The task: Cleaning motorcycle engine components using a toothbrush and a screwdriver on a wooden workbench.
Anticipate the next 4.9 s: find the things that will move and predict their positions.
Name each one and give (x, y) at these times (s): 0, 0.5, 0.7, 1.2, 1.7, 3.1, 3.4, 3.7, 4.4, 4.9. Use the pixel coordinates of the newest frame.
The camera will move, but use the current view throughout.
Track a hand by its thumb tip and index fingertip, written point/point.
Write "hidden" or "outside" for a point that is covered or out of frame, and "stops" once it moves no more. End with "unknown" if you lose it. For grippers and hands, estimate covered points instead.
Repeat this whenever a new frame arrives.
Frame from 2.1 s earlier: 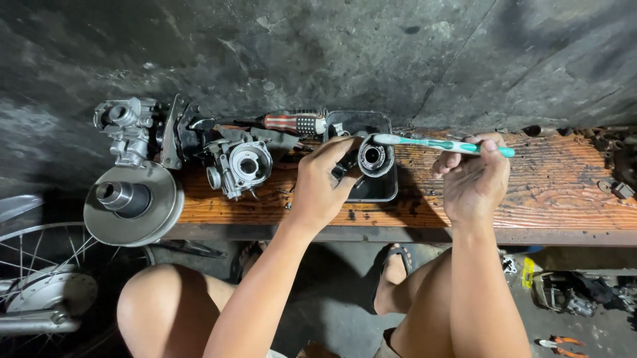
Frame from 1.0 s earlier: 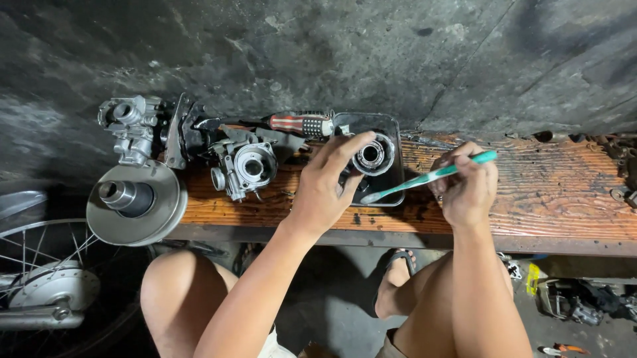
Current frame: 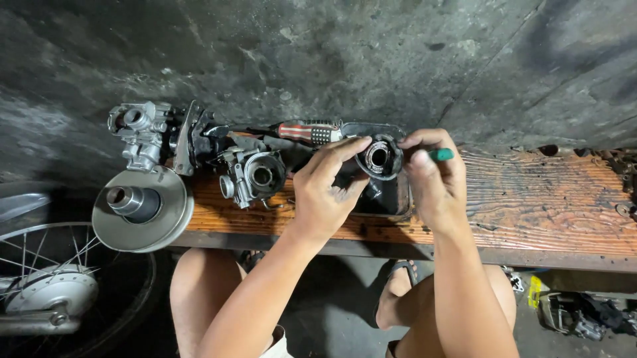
green and white toothbrush: (434, 156) (422, 174) (422, 176) (416, 176) (419, 183) (458, 154) (440, 148) stops
carburetor slide with diaphragm and needle: (379, 158) (381, 158) (382, 162) (380, 158) (376, 161) (356, 148) (371, 157) (366, 153) (362, 152) (358, 152)
left hand: (372, 163)/(371, 140) (374, 164)/(362, 153) (373, 168)/(362, 160) (371, 174)/(369, 165) (363, 175)/(363, 177) (364, 160)/(353, 121) (373, 170)/(371, 132) (372, 165)/(372, 133) (377, 171)/(364, 126) (372, 171)/(364, 131)
right hand: (416, 155)/(400, 147) (391, 160)/(394, 139) (390, 166)/(389, 145) (378, 174)/(387, 141) (381, 183)/(382, 147) (504, 131)/(477, 142) (484, 131)/(461, 139) (482, 134)/(463, 140) stops

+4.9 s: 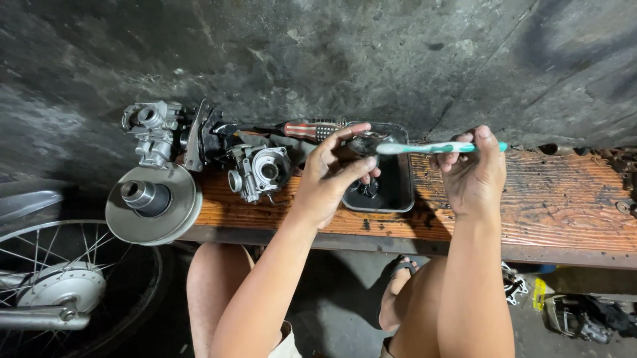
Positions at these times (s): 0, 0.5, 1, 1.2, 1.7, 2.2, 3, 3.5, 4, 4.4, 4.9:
green and white toothbrush: (441, 148) (443, 153) (442, 148) (445, 143) (448, 152) (441, 156) (444, 151) (447, 154) (432, 166) (415, 165) (424, 167)
carburetor slide with diaphragm and needle: (361, 146) (366, 143) (360, 148) (362, 146) (369, 145) (366, 141) (365, 143) (369, 142) (374, 150) (379, 152) (387, 147)
left hand: (375, 164)/(367, 126) (376, 163)/(367, 121) (378, 164)/(367, 118) (374, 162)/(363, 118) (377, 161)/(369, 123) (368, 155)/(363, 119) (370, 157)/(364, 119) (366, 155)/(365, 117) (371, 162)/(359, 115) (378, 166)/(374, 131) (358, 146)/(373, 126)
right hand: (484, 133)/(465, 139) (485, 134)/(467, 142) (485, 133)/(466, 141) (490, 131)/(472, 138) (493, 136)/(475, 145) (486, 135)/(468, 146) (489, 136)/(473, 145) (491, 135)/(474, 147) (473, 128)/(450, 147) (419, 146)/(407, 122) (396, 153)/(406, 142)

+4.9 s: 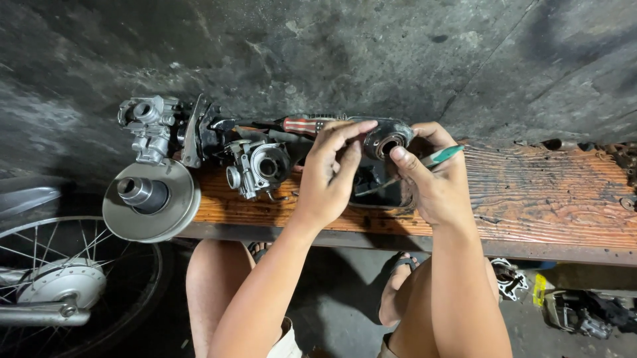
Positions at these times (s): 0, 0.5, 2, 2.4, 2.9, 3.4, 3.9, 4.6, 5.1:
green and white toothbrush: (425, 163) (430, 167) (445, 169) (449, 160) (442, 166) (448, 153) (436, 159) (470, 143) (422, 160)
carburetor slide with diaphragm and needle: (387, 143) (383, 148) (355, 137) (359, 147) (360, 150) (364, 156) (367, 155) (372, 145) (364, 144)
left hand: (358, 142)/(373, 122) (372, 153)/(367, 147) (354, 137)/(355, 117) (354, 145)/(364, 127) (355, 142)/(360, 136) (354, 147)/(378, 131) (356, 158)/(374, 132) (379, 167)/(360, 131) (383, 161)/(365, 127)
right hand: (396, 149)/(407, 138) (389, 151)/(410, 145) (489, 122)/(437, 146) (464, 131)/(445, 151) (443, 161)/(436, 168) (464, 153)/(457, 149) (456, 162)/(448, 156) (490, 143)/(481, 144) (419, 159)/(414, 157)

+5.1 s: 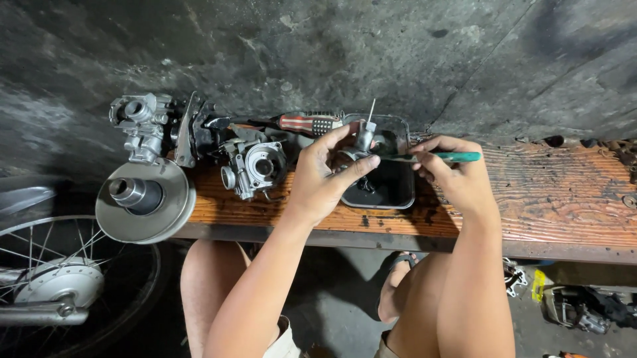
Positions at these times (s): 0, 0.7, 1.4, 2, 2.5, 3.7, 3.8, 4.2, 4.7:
green and white toothbrush: (423, 157) (450, 138) (439, 151) (440, 145) (420, 154) (436, 144) (440, 140) (438, 164) (443, 162)
left hand: (383, 160)/(364, 124) (384, 163)/(370, 121) (380, 164)/(364, 130) (380, 164)/(366, 130) (352, 138)/(358, 121) (380, 163)/(364, 111) (379, 164)/(359, 118) (381, 174)/(359, 146) (381, 172)/(364, 134)
right hand: (420, 157)/(415, 155) (466, 140)/(461, 137) (457, 151)/(452, 148) (456, 145)/(449, 142) (417, 150)/(413, 148) (452, 143)/(451, 141) (453, 140)/(451, 136) (452, 165)/(447, 160) (460, 166)/(453, 161)

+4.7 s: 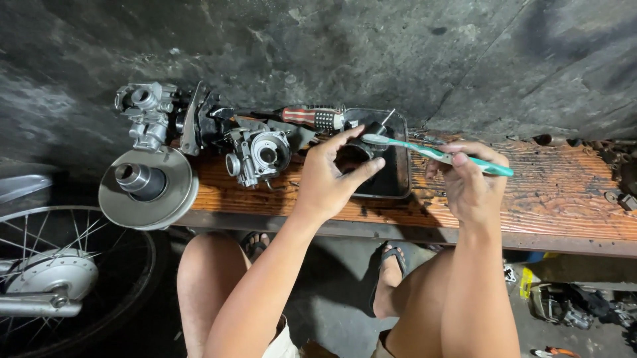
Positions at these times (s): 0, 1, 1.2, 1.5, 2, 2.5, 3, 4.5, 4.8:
green and white toothbrush: (438, 155) (435, 152) (431, 155) (438, 140) (428, 153) (449, 149) (425, 156) (434, 148) (434, 152)
carburetor slide with diaphragm and needle: (370, 138) (371, 140) (372, 134) (371, 133) (376, 129) (374, 130) (384, 135) (363, 132) (368, 137)
left hand: (380, 161)/(365, 125) (380, 159)/(361, 126) (381, 158)/(359, 124) (383, 151)/(361, 123) (382, 147)/(364, 119) (384, 148)/(367, 119) (390, 159)/(379, 139) (366, 134)/(368, 112) (359, 135)/(363, 124)
right hand: (454, 159)/(447, 154) (453, 157)/(446, 151) (447, 159)/(442, 153) (453, 144)/(448, 139) (444, 158)/(438, 151) (470, 152)/(461, 147) (439, 160)/(433, 154) (438, 145)/(430, 141) (451, 154)/(446, 149)

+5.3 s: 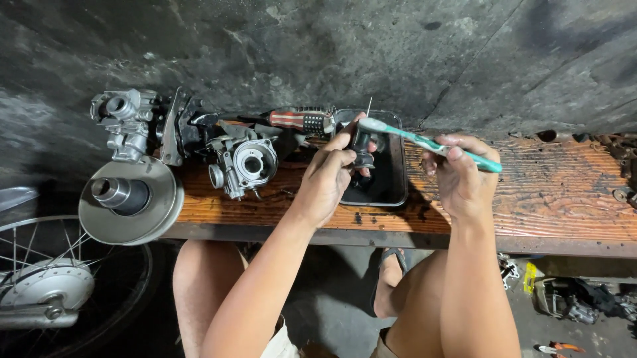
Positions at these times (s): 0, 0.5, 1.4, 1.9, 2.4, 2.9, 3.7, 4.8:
green and white toothbrush: (430, 144) (443, 145) (429, 159) (427, 147) (440, 138) (439, 146) (437, 155) (415, 198)
carburetor slide with diaphragm and needle: (361, 144) (357, 143) (359, 146) (368, 149) (370, 147) (370, 153) (375, 161) (375, 158)
left hand: (353, 153)/(363, 117) (348, 156)/(358, 111) (355, 170)/(356, 108) (365, 167)/(368, 108) (365, 167)/(369, 118) (373, 174)/(375, 127) (391, 183)/(367, 141) (385, 178)/(363, 109)
right hand: (451, 151)/(445, 145) (466, 149)/(459, 143) (449, 162)/(441, 156) (448, 153)/(441, 145) (461, 147)/(453, 140) (459, 150)/(450, 145) (448, 121)/(453, 121) (406, 175)/(407, 143)

